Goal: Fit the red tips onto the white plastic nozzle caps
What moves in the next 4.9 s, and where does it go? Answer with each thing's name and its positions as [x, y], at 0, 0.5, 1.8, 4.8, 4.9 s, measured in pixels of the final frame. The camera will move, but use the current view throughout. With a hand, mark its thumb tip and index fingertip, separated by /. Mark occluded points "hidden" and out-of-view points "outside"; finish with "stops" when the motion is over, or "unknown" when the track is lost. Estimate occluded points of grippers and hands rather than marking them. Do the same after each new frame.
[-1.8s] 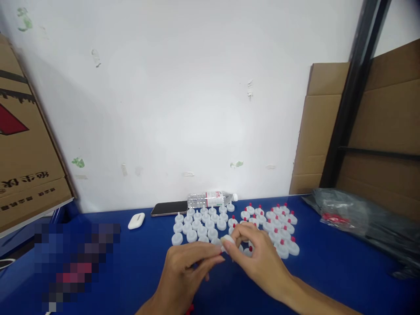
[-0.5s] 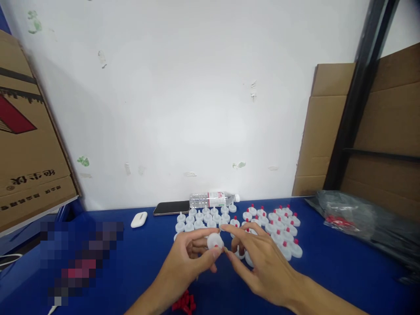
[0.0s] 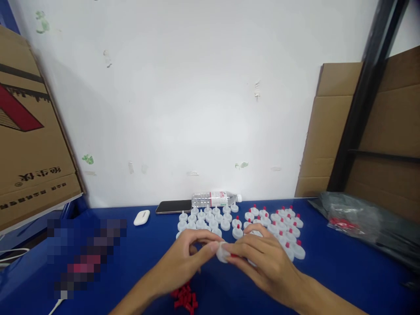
white plastic nozzle cap: [223, 252] [243, 210] hidden hidden hidden
left hand: [221, 243]/[225, 247] [194, 289]/[196, 283] [201, 220]/[200, 223] [187, 250]/[188, 261] [185, 250]/[187, 258]
right hand: [231, 255]/[227, 253] [250, 210]/[244, 209] [233, 209]/[236, 211] [250, 228]/[239, 206] [249, 219]/[239, 199]

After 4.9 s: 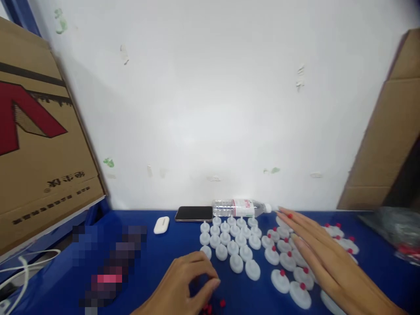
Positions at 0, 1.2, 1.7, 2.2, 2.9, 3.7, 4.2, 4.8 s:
white plastic nozzle cap: hidden hidden hidden hidden [272, 219] [264, 227] [253, 290] outside
right hand: [296, 245]/[281, 217] [281, 224]/[270, 212] [295, 222]/[279, 211] [293, 228]/[277, 214] [272, 217]/[264, 219] [267, 233]/[256, 228] [246, 313]/[248, 299] outside

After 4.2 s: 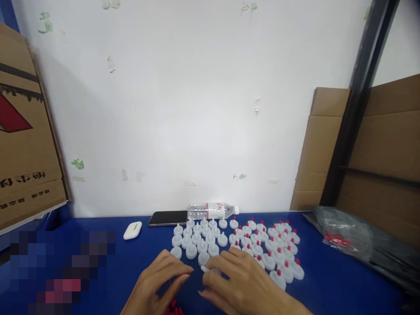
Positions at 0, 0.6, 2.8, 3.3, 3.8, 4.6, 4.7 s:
white plastic nozzle cap: [210, 273] [205, 297] [229, 225] hidden hidden [237, 224] [237, 224]
white plastic nozzle cap: [222, 240] [222, 240] [222, 240] [222, 240] [221, 240] [202, 285] [203, 285]
small red tip: hidden [196, 290] [231, 219] hidden hidden [237, 218] [237, 218]
small red tip: hidden hidden hidden hidden [196, 309] [191, 277] [193, 281]
left hand: [186, 274]/[196, 271] [194, 291]/[195, 294] unknown
right hand: [202, 292]/[206, 283] outside/[202, 308] [229, 233]/[225, 222] [226, 238]/[221, 228] [226, 243]/[217, 243] [191, 309]/[198, 298] [190, 308]/[198, 299]

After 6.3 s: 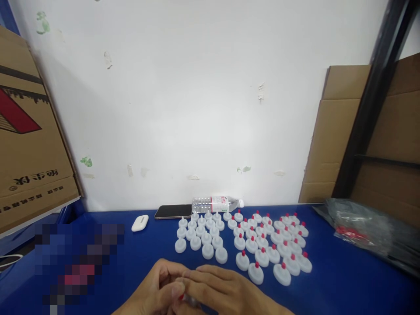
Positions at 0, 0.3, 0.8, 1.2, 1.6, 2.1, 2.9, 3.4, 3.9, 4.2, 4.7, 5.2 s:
white plastic nozzle cap: [191, 299] [198, 288] [231, 227] hidden hidden hidden hidden hidden hidden hidden hidden hidden
white plastic nozzle cap: hidden hidden hidden hidden hidden hidden hidden hidden [217, 254] [203, 268] [201, 278] [203, 286]
small red tip: [181, 297] [192, 284] hidden hidden hidden hidden hidden hidden hidden hidden hidden hidden
small red tip: hidden hidden hidden hidden hidden hidden hidden hidden [185, 291] [188, 274] [191, 278] [190, 282]
left hand: [181, 277]/[193, 282] [186, 270]/[202, 271] outside outside [199, 310]/outside [187, 285]/[202, 285] outside/[166, 305] outside [188, 295]/[185, 295] [190, 272]/[187, 272] [196, 281]/[195, 281] [188, 282]/[191, 284]
right hand: [185, 306]/[171, 303] [196, 309]/[185, 291] [228, 233]/[227, 242] [227, 238]/[223, 244] [223, 217]/[226, 224] [218, 212]/[226, 213] [219, 248]/[213, 244] [217, 255]/[210, 252] [217, 261]/[207, 260] [209, 276]/[202, 278] [201, 288]/[205, 294] [202, 286]/[206, 301]

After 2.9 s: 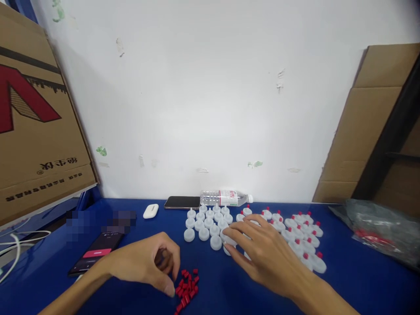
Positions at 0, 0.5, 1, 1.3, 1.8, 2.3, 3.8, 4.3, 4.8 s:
white plastic nozzle cap: hidden hidden [227, 245] [213, 257] [210, 267] [212, 274] [234, 210] hidden hidden
small red tip: hidden hidden [195, 277] [197, 262] [200, 266] [200, 269] hidden hidden hidden
left hand: [181, 299]/[177, 288] outside [198, 282]/[194, 281] [200, 261]/[196, 260] [205, 269]/[204, 269] [198, 269]/[201, 272] outside/[175, 306] [180, 314]/outside [180, 303]/[186, 305]
right hand: [229, 240]/[223, 236] [227, 247]/[220, 243] [227, 253]/[216, 250] [219, 266]/[212, 267] [211, 276]/[215, 282] [212, 274]/[216, 289] [234, 205]/[239, 221] stops

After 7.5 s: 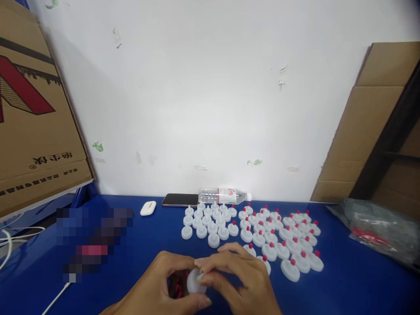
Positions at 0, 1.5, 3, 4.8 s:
white plastic nozzle cap: [196, 281] [199, 282] [231, 236] [201, 302]
small red tip: hidden hidden [199, 261] [193, 307]
right hand: [206, 273]/[203, 273] [206, 286]/[202, 294] [224, 240]/[220, 234] [200, 308]/[199, 314]

